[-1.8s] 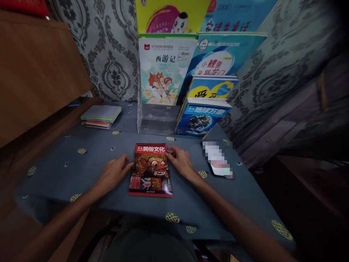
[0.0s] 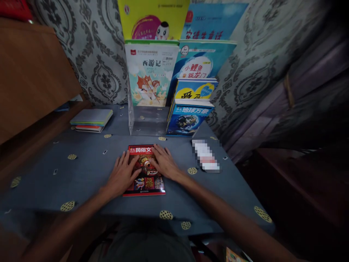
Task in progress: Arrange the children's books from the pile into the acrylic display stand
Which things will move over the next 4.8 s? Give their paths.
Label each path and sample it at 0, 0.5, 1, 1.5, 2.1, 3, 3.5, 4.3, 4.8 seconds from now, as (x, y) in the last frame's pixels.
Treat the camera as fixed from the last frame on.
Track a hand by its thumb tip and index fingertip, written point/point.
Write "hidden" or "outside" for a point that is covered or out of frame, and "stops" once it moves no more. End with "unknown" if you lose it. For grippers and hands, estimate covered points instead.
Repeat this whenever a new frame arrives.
red folk culture book: (144, 170) (145, 168) (147, 146) (147, 153) (145, 136) (150, 85) (148, 93) (149, 99) (148, 96)
left hand: (140, 169)/(138, 156) (132, 155)/(131, 150) (126, 127)/(132, 130) (126, 136)/(135, 140) (130, 129)/(137, 123) (131, 85)/(131, 80) (133, 93)/(134, 90) (133, 99)/(135, 99) (134, 102)/(137, 101)
right hand: (149, 159)/(149, 148) (151, 165)/(152, 150) (164, 141)/(159, 139) (162, 152)/(158, 152) (159, 128)/(160, 135) (169, 84)/(163, 86) (162, 93)/(159, 93) (159, 104)/(160, 92) (159, 104)/(163, 89)

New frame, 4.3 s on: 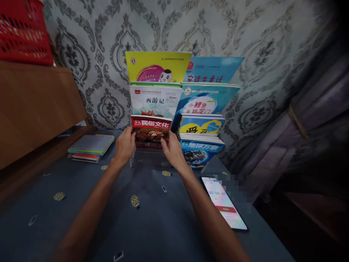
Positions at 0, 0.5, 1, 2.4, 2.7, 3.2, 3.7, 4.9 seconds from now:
gray notebook: (92, 143) (92, 143) (92, 143) (90, 147) (93, 165) (124, 206) (131, 208) (127, 207)
left hand: (133, 133)/(136, 132) (135, 135)/(138, 134) (135, 135)/(139, 134) (92, 158)/(97, 153) (98, 176)/(103, 173) (141, 234)/(142, 222) (120, 193)/(125, 186) (128, 230)/(132, 210)
right hand: (162, 139)/(163, 126) (161, 139)/(166, 124) (160, 139)/(161, 129) (152, 178)/(146, 174) (149, 195)/(142, 193) (143, 200)/(136, 197) (137, 212)/(136, 192) (149, 243)/(146, 212)

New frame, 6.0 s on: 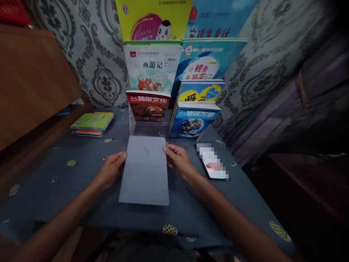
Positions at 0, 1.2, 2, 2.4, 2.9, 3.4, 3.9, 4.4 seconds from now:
gray notebook: (145, 170) (147, 179) (146, 178) (147, 179) (147, 178) (146, 165) (147, 166) (150, 162)
left hand: (131, 153)/(128, 162) (133, 165)/(135, 162) (132, 166)/(135, 162) (132, 164)/(135, 160) (138, 158)/(136, 160) (136, 146)/(138, 148) (136, 146)/(139, 148) (143, 158)/(147, 149)
right hand: (161, 148)/(164, 155) (149, 168)/(149, 155) (144, 211)/(136, 202) (150, 179)/(149, 165) (152, 176)/(152, 161) (157, 157)/(157, 159) (158, 157)/(158, 160) (163, 153)/(162, 157)

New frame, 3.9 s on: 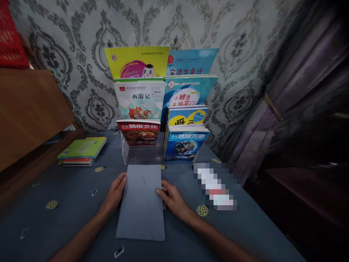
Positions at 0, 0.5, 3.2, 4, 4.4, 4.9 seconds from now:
gray notebook: (142, 201) (145, 195) (139, 116) (142, 126) (142, 130) (141, 129)
left hand: (128, 176)/(132, 177) (136, 192)/(140, 178) (126, 127)/(123, 131) (128, 133)/(127, 133) (127, 132)/(125, 128) (125, 131)/(126, 132)
right hand: (153, 189)/(154, 191) (158, 185)/(158, 188) (153, 121)/(153, 125) (157, 123)/(155, 125) (159, 123)/(155, 120) (158, 126)/(155, 127)

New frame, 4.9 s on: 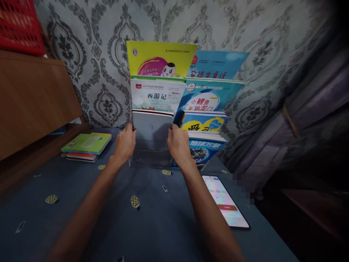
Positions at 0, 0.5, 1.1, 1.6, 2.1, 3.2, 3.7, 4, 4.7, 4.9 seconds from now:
green book with a boy on the front cover: (87, 143) (87, 143) (87, 143) (87, 143) (87, 142) (85, 170) (96, 188) (99, 187) (134, 205) (147, 213)
left hand: (135, 130)/(135, 131) (135, 131)/(135, 131) (134, 131)/(134, 132) (135, 134)/(135, 132) (104, 146)/(96, 144) (93, 182)/(97, 175) (113, 203)/(118, 192) (91, 181)/(89, 172) (116, 199)/(119, 188) (121, 201)/(127, 189)
right hand: (171, 130)/(167, 129) (171, 132)/(168, 130) (171, 132)/(166, 132) (172, 132)/(167, 133) (177, 128)/(175, 125) (127, 189)/(123, 184) (130, 191)/(124, 186) (129, 192)/(122, 188) (121, 205)/(115, 198) (125, 207)/(118, 197)

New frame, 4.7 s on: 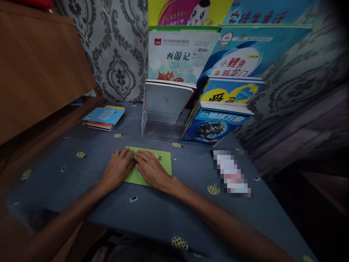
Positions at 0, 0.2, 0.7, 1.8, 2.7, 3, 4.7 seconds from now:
green book with a boy on the front cover: (147, 165) (158, 172) (159, 174) (155, 172) (156, 173) (156, 172) (160, 151)
left hand: (132, 160)/(134, 152) (136, 162)/(141, 154) (139, 163)/(143, 157) (133, 156)/(137, 151) (158, 193)/(161, 174) (162, 194)/(168, 181) unknown
right hand: (136, 164)/(131, 159) (140, 166)/(133, 158) (171, 168)/(170, 155) (129, 191)/(123, 178) (167, 182)/(163, 164) (169, 180)/(165, 166) (175, 158)/(171, 152)

